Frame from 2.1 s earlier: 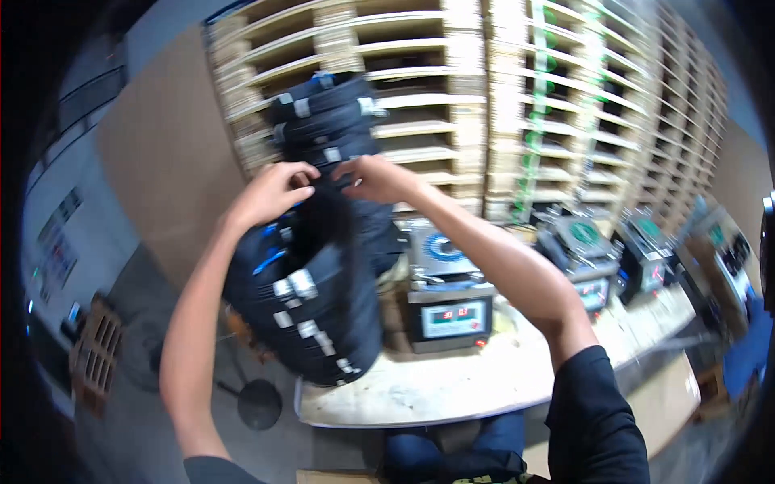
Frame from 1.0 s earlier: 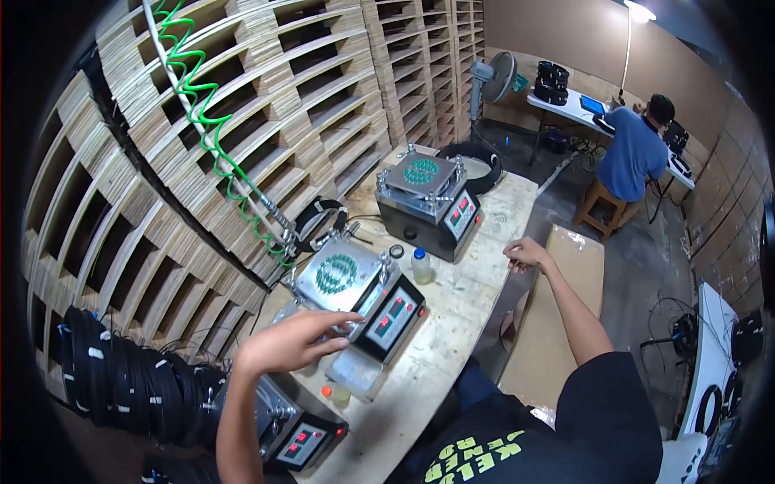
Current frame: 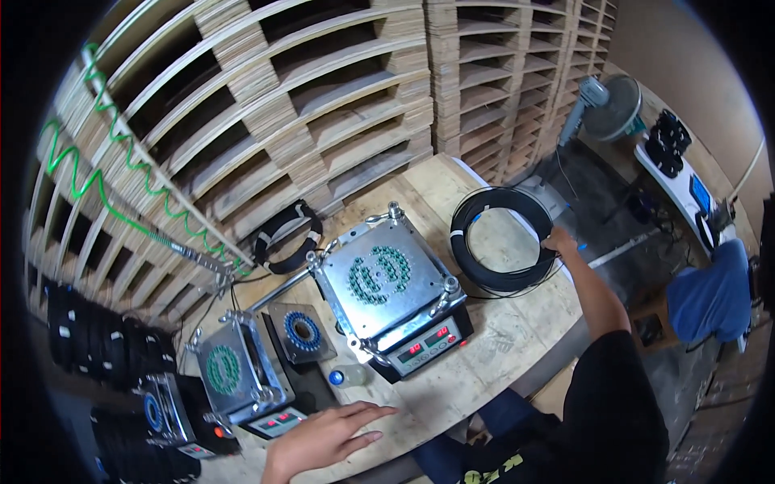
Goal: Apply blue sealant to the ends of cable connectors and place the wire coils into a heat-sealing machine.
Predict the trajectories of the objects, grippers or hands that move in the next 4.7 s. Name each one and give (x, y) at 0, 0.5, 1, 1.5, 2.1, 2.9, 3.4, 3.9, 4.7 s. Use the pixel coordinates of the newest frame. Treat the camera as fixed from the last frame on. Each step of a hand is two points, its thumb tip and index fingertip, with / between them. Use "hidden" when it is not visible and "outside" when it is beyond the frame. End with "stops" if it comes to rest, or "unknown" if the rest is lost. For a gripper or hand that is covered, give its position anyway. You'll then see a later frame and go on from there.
large black cable coil with blue connectors: (503, 238) (514, 214) (594, 281) (455, 353) (444, 353) (460, 392) (440, 386) (439, 399) (411, 325)
left hand: (384, 437)/(399, 408) (447, 429)/(448, 404) (502, 337)/(454, 310) (385, 419)/(357, 398) (383, 400)/(352, 374) (437, 394)/(426, 363) (408, 403)/(378, 382) (439, 390)/(420, 365) (345, 386)/(311, 363)
right hand: (543, 246)/(552, 235) (545, 181)/(554, 164) (663, 268)/(667, 222) (542, 302)/(543, 273) (517, 308)/(521, 299) (482, 373)/(466, 332) (502, 349)/(493, 326) (507, 359)/(484, 343) (496, 269)/(490, 265)

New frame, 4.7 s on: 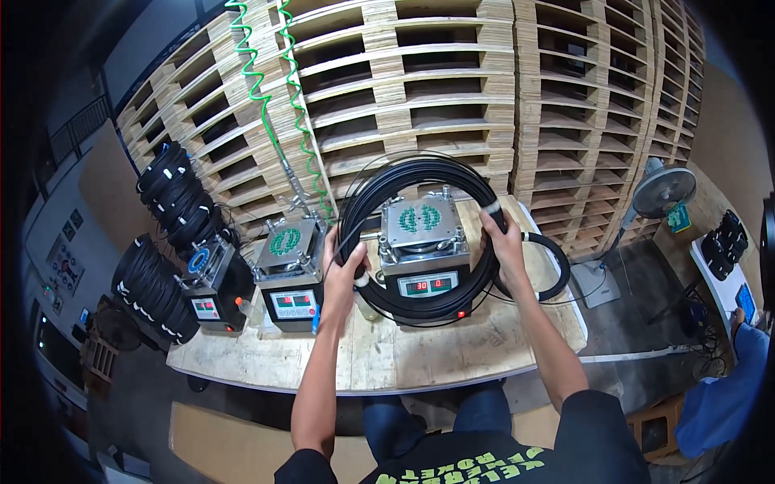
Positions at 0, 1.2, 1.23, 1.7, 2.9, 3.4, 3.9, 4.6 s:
large black cable coil with blue connectors: (420, 240) (424, 262) (424, 261) (427, 264) (425, 263) (423, 254) (417, 258) (418, 263)
left hand: (362, 244)/(350, 231) (360, 237)/(365, 233) (359, 236)/(366, 234) (386, 275)/(391, 267) (377, 263)/(365, 247) (387, 226)/(375, 202) (403, 222)/(398, 194) (370, 207)/(381, 205)
right hand: (481, 214)/(483, 222) (476, 232)/(475, 241) (477, 234)/(475, 241) (465, 220)/(458, 219) (459, 206)/(453, 217) (456, 188)/(447, 204) (429, 222)/(417, 191) (448, 227)/(438, 207)

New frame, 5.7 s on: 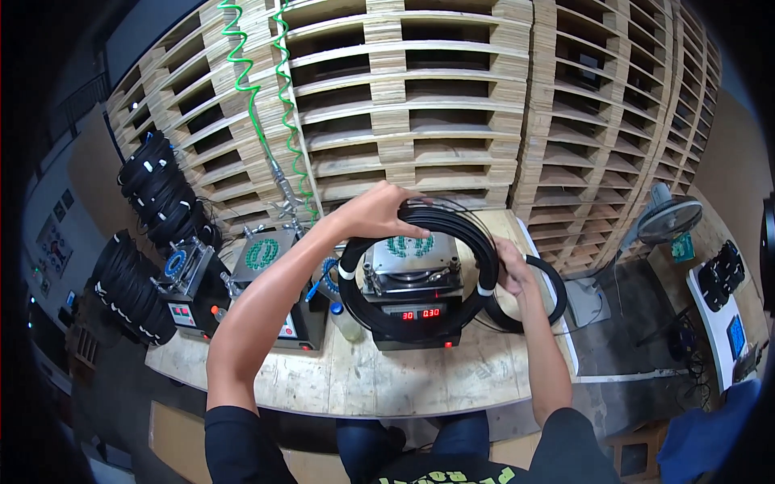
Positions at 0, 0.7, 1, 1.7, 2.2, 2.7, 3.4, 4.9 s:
large black cable coil with blue connectors: (418, 272) (413, 363) (407, 365) (399, 364) (391, 361) (418, 355) (423, 343) (412, 287)
left hand: (425, 241)/(422, 208) (375, 353)/(388, 317) (373, 350)/(402, 330) (395, 351)/(404, 307) (389, 359)/(391, 306) (395, 351)/(393, 310) (358, 327)/(361, 328) (374, 209)/(367, 213)
right hand: (485, 247)/(473, 242) (439, 336)/(426, 328) (434, 320)/(427, 315) (429, 322)/(416, 314) (448, 334)/(438, 326) (440, 348)/(423, 312) (451, 318)/(454, 293) (444, 199)/(439, 198)

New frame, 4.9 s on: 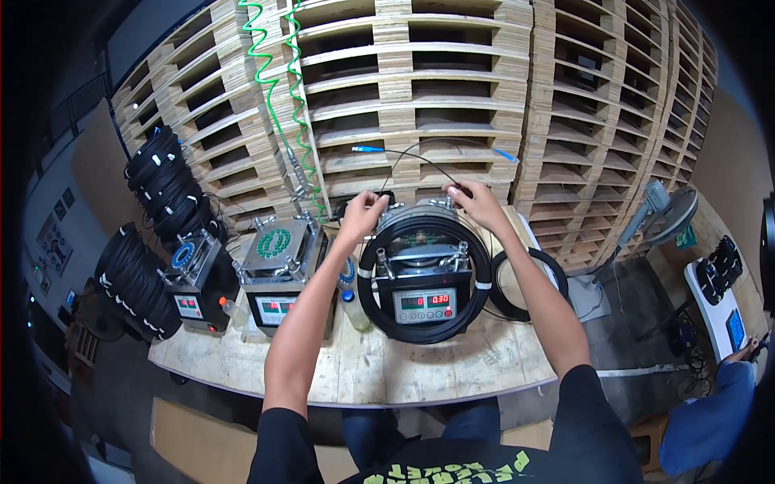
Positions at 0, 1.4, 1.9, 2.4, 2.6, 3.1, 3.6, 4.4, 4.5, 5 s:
left hand: (387, 202)/(380, 206) (431, 186)/(432, 160) (420, 174)/(425, 178) (430, 200)/(429, 190) (437, 214)/(432, 198) (434, 205)/(431, 176) (443, 227)/(452, 207) (440, 220)/(436, 214) (438, 220)/(433, 205) (432, 236)/(434, 230)
right hand: (454, 192)/(450, 192) (431, 175)/(429, 179) (447, 170)/(443, 150) (428, 163)/(420, 143) (429, 168)/(420, 178) (438, 200)/(431, 219) (434, 238)/(427, 236) (445, 222)/(430, 200) (446, 227)/(434, 203) (447, 251)/(440, 239)

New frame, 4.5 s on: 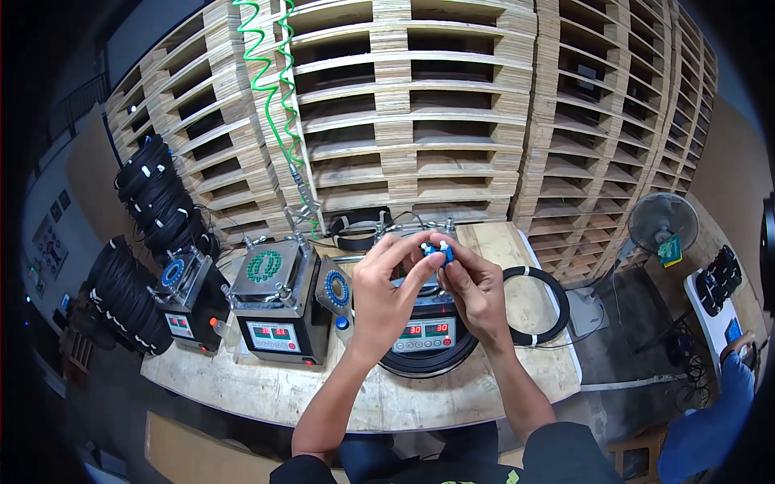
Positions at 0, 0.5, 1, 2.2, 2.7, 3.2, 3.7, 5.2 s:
large black cable coil with blue connectors: (423, 311) (419, 311) (419, 312) (424, 312) (417, 314) (395, 319) (395, 314) (421, 302)
left hand: (437, 259)/(431, 240) (430, 279)/(433, 272) (439, 296)/(437, 291) (452, 280)/(447, 277) (395, 311)/(397, 304) (236, 327)/(238, 327) (228, 335)/(229, 335) (442, 188)/(444, 188)
right hand: (445, 266)/(432, 236) (446, 291)/(438, 276) (451, 305)/(445, 303) (466, 313)/(462, 313) (477, 295)/(476, 292) (490, 260)/(485, 254) (458, 195)/(452, 186) (439, 144)/(430, 137)

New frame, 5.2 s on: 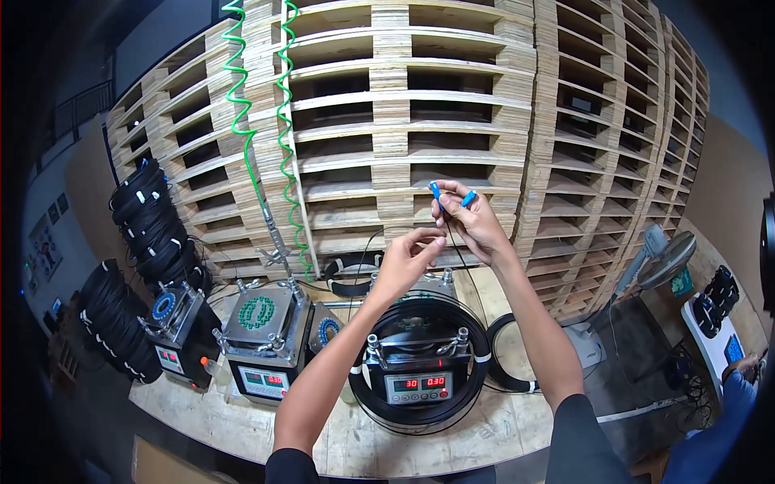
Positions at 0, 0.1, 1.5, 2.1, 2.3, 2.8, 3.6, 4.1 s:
left hand: (442, 243)/(443, 242) (439, 240)/(437, 232) (400, 281)/(404, 278) (401, 281)/(399, 280) (402, 286)/(401, 282) (407, 291)/(405, 286) stops
right hand: (440, 197)/(431, 188) (435, 197)/(427, 188) (441, 240)/(438, 241) (445, 274)/(434, 264) (455, 276)/(440, 269) (441, 284)/(433, 280) (427, 286)/(423, 286) (421, 292)/(428, 291)

